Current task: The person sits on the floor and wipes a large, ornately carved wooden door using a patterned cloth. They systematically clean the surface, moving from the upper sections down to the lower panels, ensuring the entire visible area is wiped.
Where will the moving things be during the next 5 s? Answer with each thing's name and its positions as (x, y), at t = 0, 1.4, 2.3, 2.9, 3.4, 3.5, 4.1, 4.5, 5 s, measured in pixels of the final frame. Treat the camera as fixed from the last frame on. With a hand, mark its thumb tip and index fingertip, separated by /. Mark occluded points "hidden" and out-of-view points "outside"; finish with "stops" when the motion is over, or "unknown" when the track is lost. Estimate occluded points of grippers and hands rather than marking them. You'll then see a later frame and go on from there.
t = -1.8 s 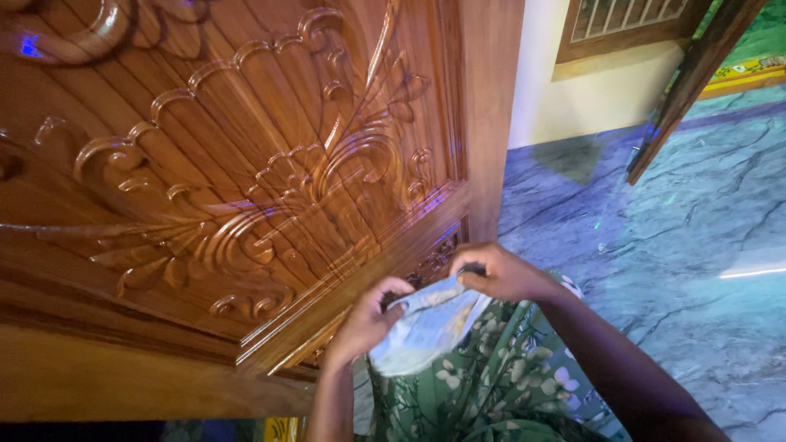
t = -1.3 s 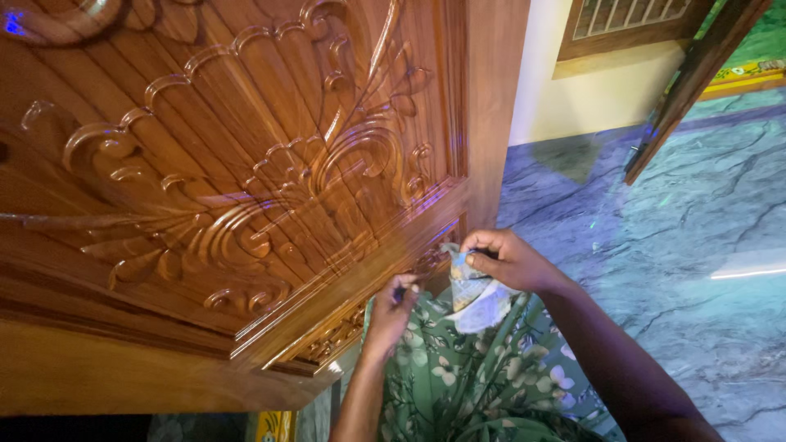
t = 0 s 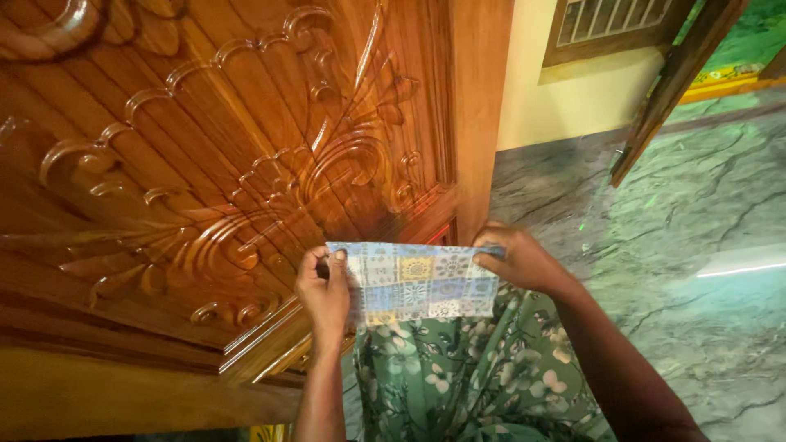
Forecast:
blue patterned cloth: (414, 282) (444, 264) (395, 222) (263, 16) outside outside (11, 117) (102, 54) outside
left hand: (340, 252)/(336, 253) (363, 271)/(366, 260) (279, 217)/(282, 215) outside outside outside outside outside outside
right hand: (478, 260)/(479, 252) (508, 224)/(508, 223) (466, 154)/(465, 150) outside outside outside outside (197, 82)/(177, 53) outside

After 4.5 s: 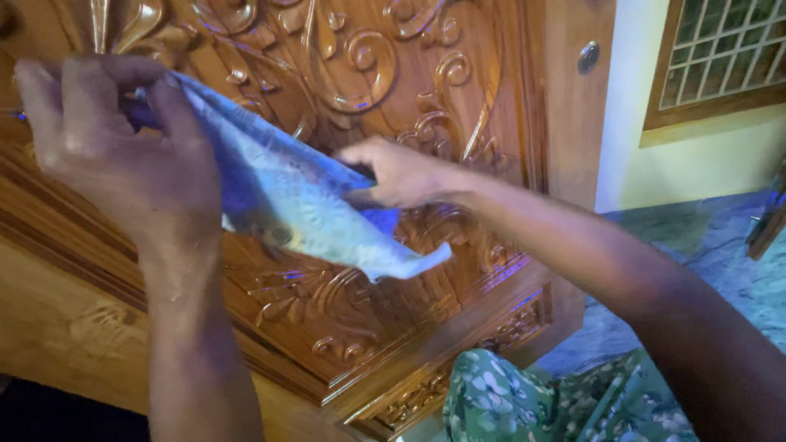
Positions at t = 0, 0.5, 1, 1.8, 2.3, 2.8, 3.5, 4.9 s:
blue patterned cloth: (295, 196) (303, 119) (216, 95) (378, 97) (350, 116) (337, 95) (315, 74) hidden
left hand: (147, 116)/(155, 97) (130, 124)/(126, 111) (66, 124)/(74, 119) (327, 72)/(252, 22) (346, 67)/outside (293, 59)/outside (338, 83)/(250, 43) unknown
right hand: (339, 204)/(327, 185) (387, 42)/(390, 53) (309, 23)/(313, 37) outside (388, 7)/outside (316, 113)/(303, 37) (339, 87)/(320, 24) unknown

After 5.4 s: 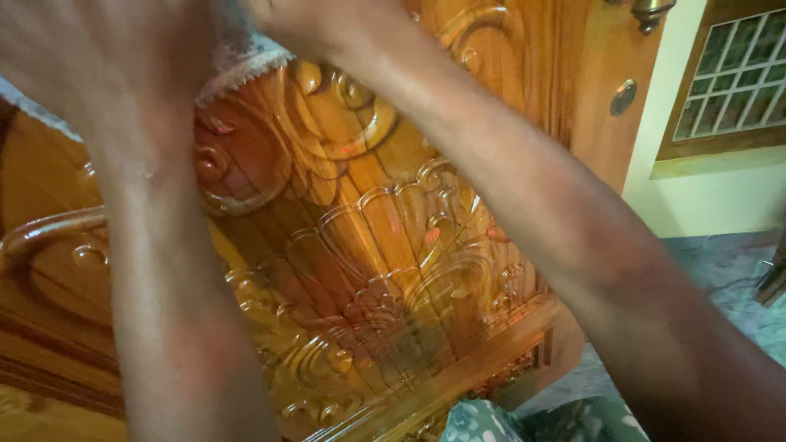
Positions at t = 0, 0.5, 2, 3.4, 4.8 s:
blue patterned cloth: hidden (224, 13) (328, 78) (397, 193) (426, 300)

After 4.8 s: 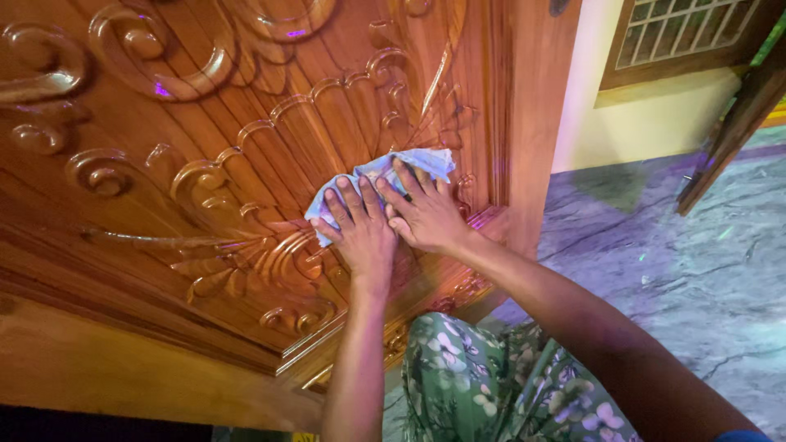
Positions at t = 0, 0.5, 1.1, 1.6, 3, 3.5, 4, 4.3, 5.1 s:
blue patterned cloth: (378, 190) (393, 219) (423, 267) (442, 282) (450, 332) (417, 328) (203, 240) (360, 69) (386, 106)
left hand: (388, 203)/(360, 178) (395, 238)/(378, 214) (425, 284)/(414, 262) (457, 305)/(430, 281) (444, 339)/(453, 330) (408, 302)/(413, 286) (357, 120)/(305, 61) (386, 82)/(372, 9) (338, 62)/(307, 22)
right hand: (390, 221)/(379, 179) (403, 252)/(392, 213) (436, 296)/(425, 262) (464, 299)/(472, 264) (446, 383)/(431, 369) (464, 387)/(441, 365) (482, 359)/(470, 335) (490, 326)/(478, 293) (338, 76)/outside

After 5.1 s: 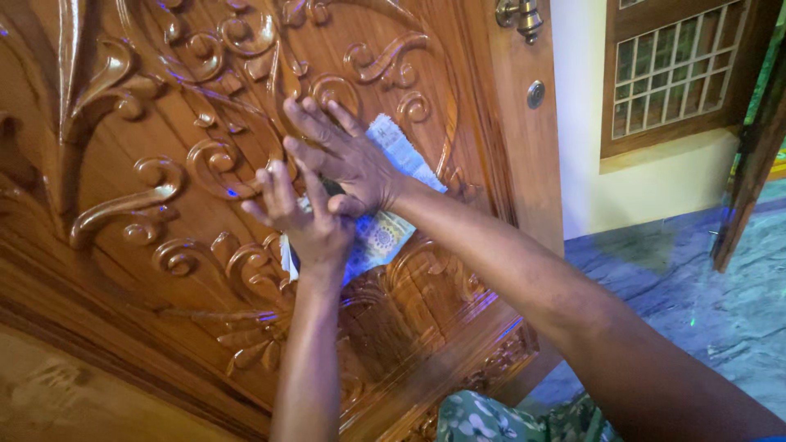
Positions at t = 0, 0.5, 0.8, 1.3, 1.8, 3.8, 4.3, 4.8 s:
blue patterned cloth: (366, 215) (369, 212) (369, 210) (371, 210) (361, 181) (353, 154) (406, 188) (436, 235)
left hand: (329, 187)/(302, 166) (371, 222)/(341, 187) (367, 220)/(343, 185) (379, 259)/(344, 234) (361, 212)/(334, 170) (385, 171)/(346, 124) (422, 215)/(399, 181) (440, 259)/(428, 232)
right hand: (322, 201)/(285, 138) (347, 181)/(324, 122) (366, 235)/(343, 198) (358, 225)/(350, 184) (362, 189)/(369, 137) (375, 147)/(369, 108) (412, 196)/(406, 150) (443, 245)/(439, 209)

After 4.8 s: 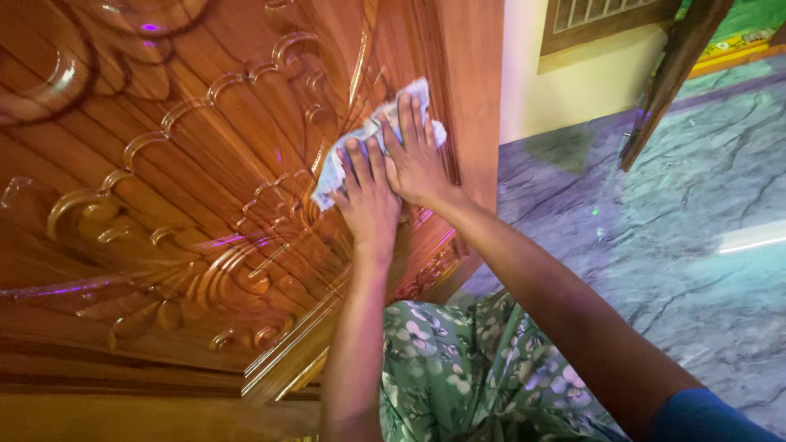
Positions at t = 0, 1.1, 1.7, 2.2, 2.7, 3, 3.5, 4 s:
blue patterned cloth: (378, 145) (403, 232) (408, 274) (426, 297) (435, 332) (433, 331) (488, 291) outside
left hand: (382, 172)/(369, 141) (410, 263)/(400, 237) (430, 297)/(407, 274) (403, 312)/(433, 284) (396, 302)/(430, 271) (388, 300)/(419, 266) (491, 377)/(508, 305) (420, 320)/(427, 277)
right hand: (385, 157)/(382, 112) (403, 250)/(404, 219) (428, 298)/(430, 255) (447, 350)/(420, 330) (485, 351)/(471, 323) (489, 352)/(474, 330) (467, 275)/(456, 244) outside

